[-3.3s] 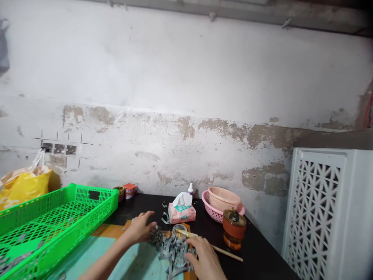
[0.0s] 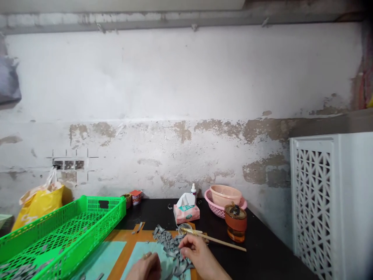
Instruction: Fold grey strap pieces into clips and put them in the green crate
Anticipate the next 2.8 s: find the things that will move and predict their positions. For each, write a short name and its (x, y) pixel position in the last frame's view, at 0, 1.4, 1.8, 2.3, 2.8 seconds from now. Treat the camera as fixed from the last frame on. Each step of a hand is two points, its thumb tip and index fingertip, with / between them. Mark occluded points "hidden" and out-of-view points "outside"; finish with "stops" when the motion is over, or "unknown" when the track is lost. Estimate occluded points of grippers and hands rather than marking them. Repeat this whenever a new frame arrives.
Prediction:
left hand: (163, 267)/(160, 270) (176, 258)/(170, 253) (179, 264)/(174, 259) (182, 273)/(178, 267) (176, 256)/(172, 256)
right hand: (182, 251)/(179, 249) (177, 260)/(176, 258) (179, 267)/(178, 264) (177, 271)/(179, 257) (179, 267)/(176, 257)

